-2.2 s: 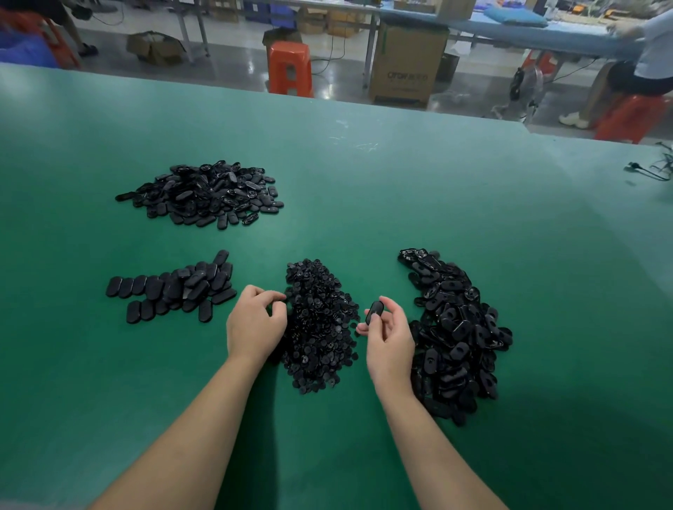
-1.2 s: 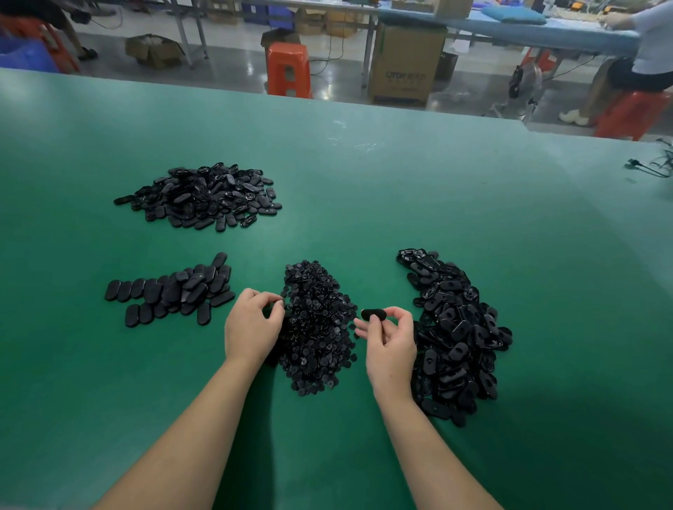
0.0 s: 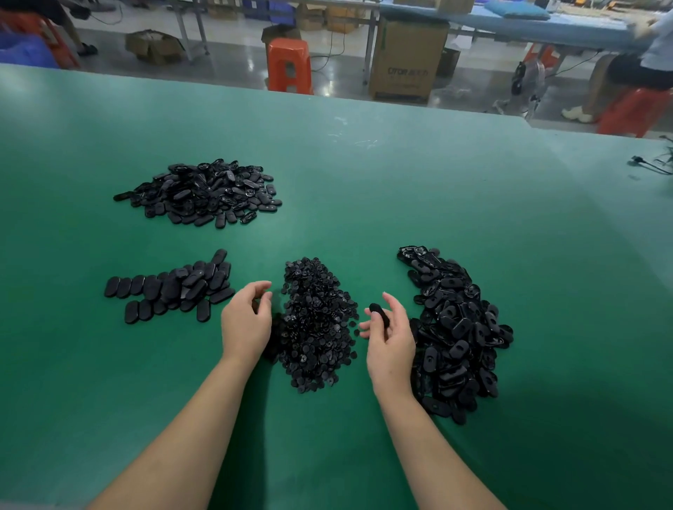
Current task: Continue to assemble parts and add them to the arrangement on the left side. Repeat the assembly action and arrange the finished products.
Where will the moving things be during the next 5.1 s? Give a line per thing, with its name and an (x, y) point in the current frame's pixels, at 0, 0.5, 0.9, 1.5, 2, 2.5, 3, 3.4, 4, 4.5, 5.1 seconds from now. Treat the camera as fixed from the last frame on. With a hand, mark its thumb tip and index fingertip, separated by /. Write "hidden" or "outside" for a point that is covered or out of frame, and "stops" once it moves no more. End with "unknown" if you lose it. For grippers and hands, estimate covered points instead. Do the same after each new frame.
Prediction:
black oval plastic shell: (380, 314) (392, 314) (386, 311) (369, 306) (372, 307) (373, 307) (374, 310) (374, 310) (375, 311) (337, 293) (151, 287)
left hand: (266, 294)/(272, 288) (267, 294)/(274, 291) (268, 293)/(274, 291) (278, 292)/(283, 294) (359, 304)/(364, 305) (364, 304)/(364, 299) (368, 309)/(370, 309) (365, 310)/(368, 311) (368, 311)/(373, 310) (332, 299)/(331, 285) (156, 280)/(148, 284)
right hand: (376, 313)/(379, 298) (387, 310)/(386, 307) (381, 310)/(377, 299) (378, 312)/(373, 301) (377, 314)/(371, 303) (380, 315)/(371, 306) (379, 312)/(374, 307) (381, 313)/(374, 308) (380, 310)/(377, 312) (382, 309)/(376, 304) (375, 311)/(366, 312)

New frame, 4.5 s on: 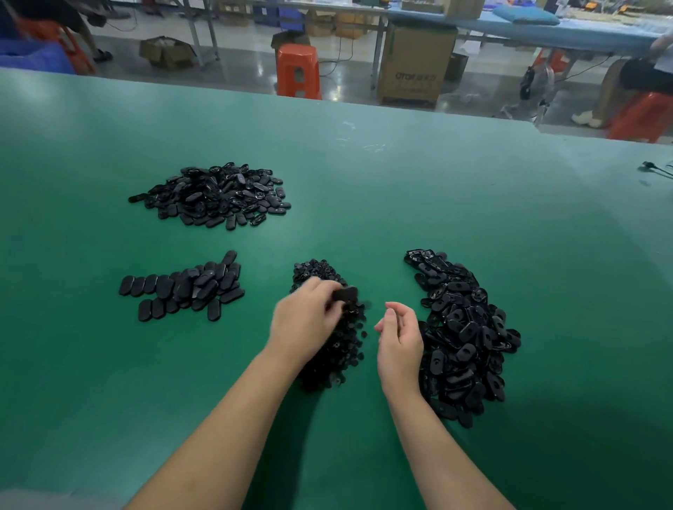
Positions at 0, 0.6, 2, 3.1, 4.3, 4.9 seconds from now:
black oval plastic shell: (345, 294) (164, 286) hidden hidden hidden hidden
black oval plastic shell: hidden hidden hidden (401, 276) (387, 315) (379, 320)
left hand: (340, 300)/(339, 287) (169, 279)/(161, 284) (268, 300)/(271, 322) (262, 312)/(277, 306) (280, 303)/(279, 308) (330, 302)/(331, 287)
right hand: (389, 311)/(383, 306) (382, 313)/(373, 314) (437, 298)/(429, 293) (402, 277)/(396, 272) (376, 316)/(383, 312) (378, 313)/(369, 319)

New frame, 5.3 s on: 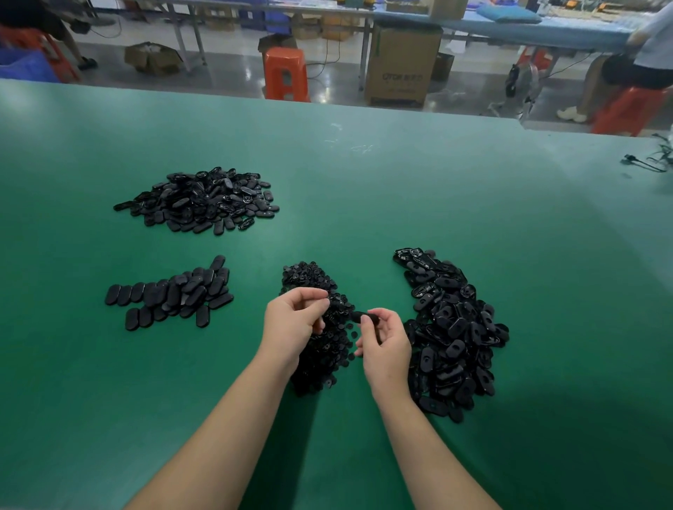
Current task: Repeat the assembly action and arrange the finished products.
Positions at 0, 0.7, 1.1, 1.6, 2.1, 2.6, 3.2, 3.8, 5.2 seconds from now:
small black round button: (328, 301) (352, 313) (351, 310) hidden hidden hidden hidden hidden hidden
left hand: (326, 303)/(328, 297) (345, 314)/(356, 311) (344, 307)/(352, 309) (351, 313)/(357, 314) (354, 310)/(360, 312) (355, 308)/(359, 311) (351, 306)/(356, 309) (354, 307)/(357, 309) (357, 319)/(356, 321)

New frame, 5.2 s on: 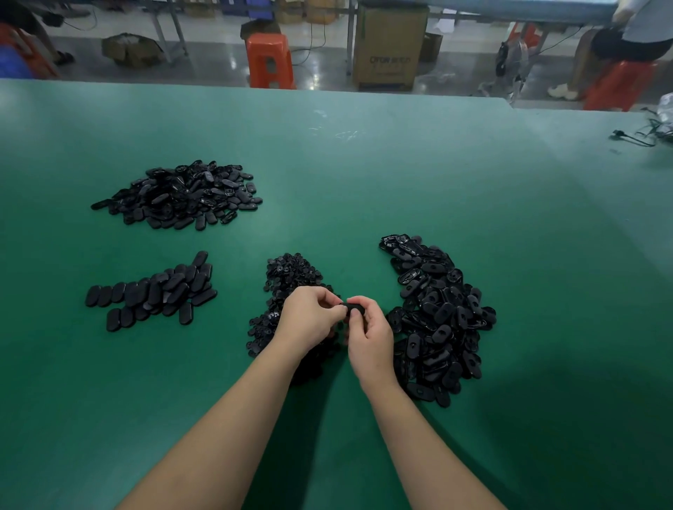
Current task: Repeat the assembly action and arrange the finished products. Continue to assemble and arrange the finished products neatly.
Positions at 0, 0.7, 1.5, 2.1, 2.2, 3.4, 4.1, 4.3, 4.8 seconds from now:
black oval plastic shell: (352, 309) (353, 312) (104, 305) (115, 298) stops
black oval plastic shell: hidden hidden hidden hidden hidden (396, 317) (357, 298) (357, 310) (355, 312)
left hand: (342, 309)/(341, 311) (338, 319)/(344, 313) (111, 307)/(98, 316) (89, 334)/(104, 315) (94, 335)/(111, 315) (236, 328)/(253, 311) (257, 316)/(261, 316) (256, 315)/(259, 316) (250, 312)/(253, 318)
right hand: (354, 312)/(346, 303) (353, 308)/(349, 308) (350, 307)/(342, 309) (348, 307)/(341, 311) (349, 307)/(341, 311) (389, 321)/(393, 305) (354, 304)/(353, 296) (357, 317)/(353, 308) (358, 317)/(352, 316)

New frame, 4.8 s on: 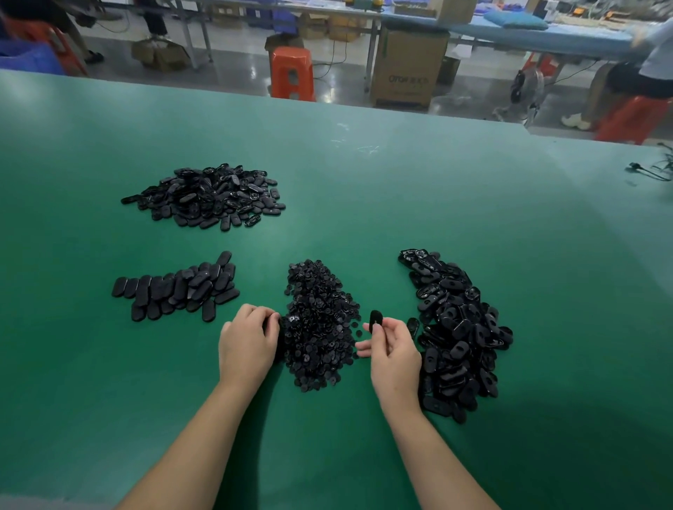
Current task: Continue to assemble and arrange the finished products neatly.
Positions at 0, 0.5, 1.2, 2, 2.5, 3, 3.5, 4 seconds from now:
small black round button: hidden (314, 294) (351, 309) hidden hidden hidden hidden hidden
left hand: (271, 314)/(273, 320) (308, 296)/(315, 297) (345, 312)/(353, 308) (363, 318)/(368, 319) (361, 316)/(365, 318) (360, 314)/(364, 317) (357, 314)/(362, 317) (363, 322)/(362, 311)

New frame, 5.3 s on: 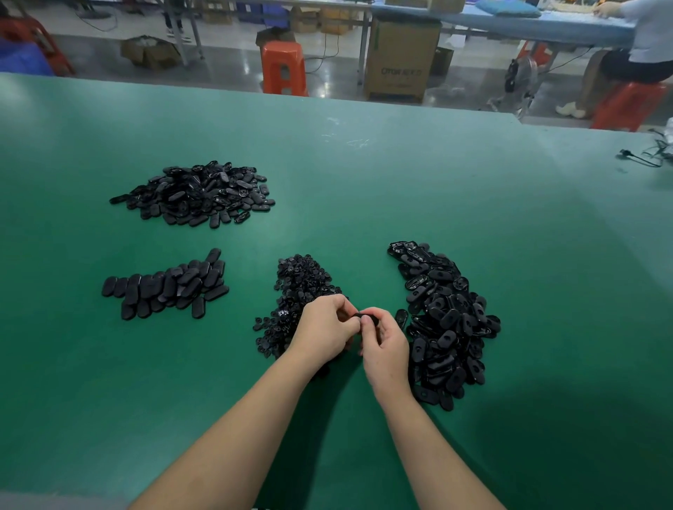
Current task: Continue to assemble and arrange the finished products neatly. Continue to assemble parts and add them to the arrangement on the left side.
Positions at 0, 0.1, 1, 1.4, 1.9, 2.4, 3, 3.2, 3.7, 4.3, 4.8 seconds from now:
black oval plastic shell: (364, 318) (365, 318) (174, 299) (176, 295) hidden hidden hidden hidden hidden hidden hidden
black oval plastic shell: (401, 319) (401, 319) (401, 319) (401, 319) (401, 319) (391, 314) (380, 308) (377, 313) (376, 308) (358, 312) (372, 309)
left hand: (355, 319)/(354, 321) (353, 319)/(357, 319) (192, 291)/(175, 298) (196, 287)/(185, 292) (252, 312)/(267, 305) (253, 310)/(258, 306) (255, 304)/(259, 308) stops
right hand: (365, 319)/(358, 316) (366, 318)/(361, 316) (361, 317)/(354, 321) (359, 318)/(352, 324) (354, 321)/(348, 329) (384, 309)/(388, 302) (374, 303)/(388, 301) (368, 307)/(385, 303) (383, 308)/(378, 300) (376, 310)/(367, 304) (373, 314)/(371, 313)

